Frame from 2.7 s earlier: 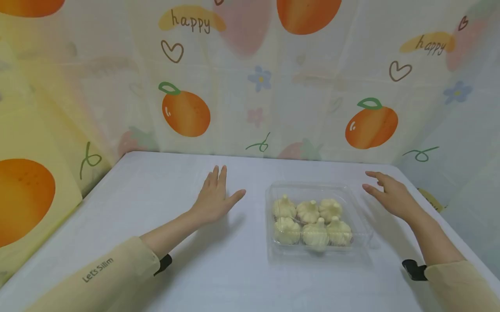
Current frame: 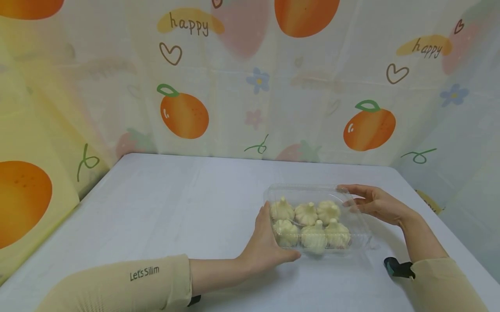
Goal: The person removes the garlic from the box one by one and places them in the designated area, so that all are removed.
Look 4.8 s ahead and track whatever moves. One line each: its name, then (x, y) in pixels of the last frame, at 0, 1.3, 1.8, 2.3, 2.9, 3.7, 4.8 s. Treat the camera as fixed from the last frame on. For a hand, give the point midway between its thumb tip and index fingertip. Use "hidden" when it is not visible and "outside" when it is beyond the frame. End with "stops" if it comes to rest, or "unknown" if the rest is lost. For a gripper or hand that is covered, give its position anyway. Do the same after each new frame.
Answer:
left hand: (278, 224) (278, 222) (274, 224) (272, 223) (271, 222) (270, 222) (266, 223)

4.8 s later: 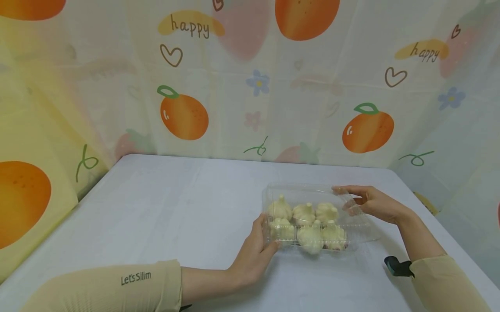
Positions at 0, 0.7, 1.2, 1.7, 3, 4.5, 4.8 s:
left hand: (266, 224) (264, 225) (264, 225) (262, 226) (265, 186) (259, 176) (259, 179)

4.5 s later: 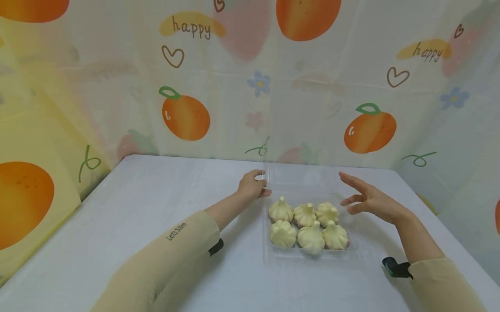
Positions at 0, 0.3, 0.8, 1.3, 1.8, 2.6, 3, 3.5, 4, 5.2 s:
left hand: (261, 177) (261, 180) (260, 181) (256, 178) (249, 162) (283, 194) (286, 212) (283, 225) (281, 231) (284, 233)
right hand: (337, 191) (333, 194) (330, 199) stops

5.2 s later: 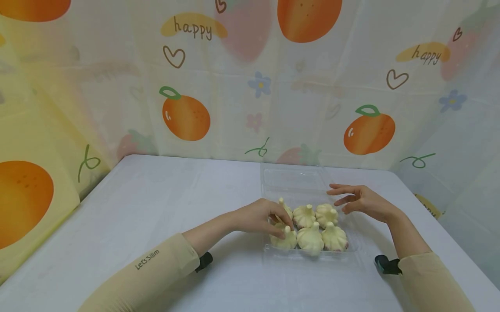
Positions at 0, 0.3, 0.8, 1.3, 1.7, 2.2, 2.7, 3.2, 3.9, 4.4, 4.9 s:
white garlic bulb: (284, 238) (285, 237) (286, 231) (283, 216) (279, 209) (266, 195) (245, 186) (232, 182) (224, 188) (224, 192) (226, 195)
left hand: (284, 233) (285, 231) (285, 223) (281, 207) (275, 199) (261, 185) (241, 177) (228, 173) (221, 178) (222, 182) (225, 188)

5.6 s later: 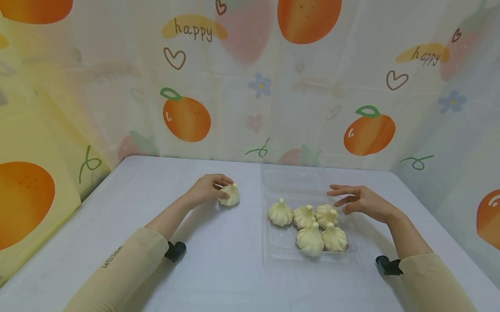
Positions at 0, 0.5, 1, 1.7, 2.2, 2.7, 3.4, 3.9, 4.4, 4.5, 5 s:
left hand: (228, 190) (228, 190) (231, 185) (233, 169) (252, 174) (271, 194) (303, 221) (312, 229) (312, 232) stops

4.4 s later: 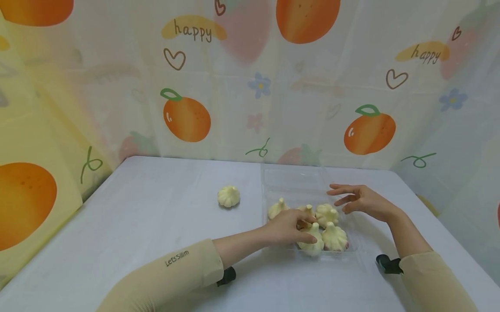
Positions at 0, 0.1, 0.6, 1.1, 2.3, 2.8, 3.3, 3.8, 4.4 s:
white garlic bulb: (311, 242) (311, 242) (311, 242) (310, 243) (313, 238) (311, 230) (303, 216) (288, 200) (257, 187)
left hand: (313, 231) (312, 231) (310, 233) (309, 232) (311, 229) (309, 220) (301, 207) (284, 191) (251, 180)

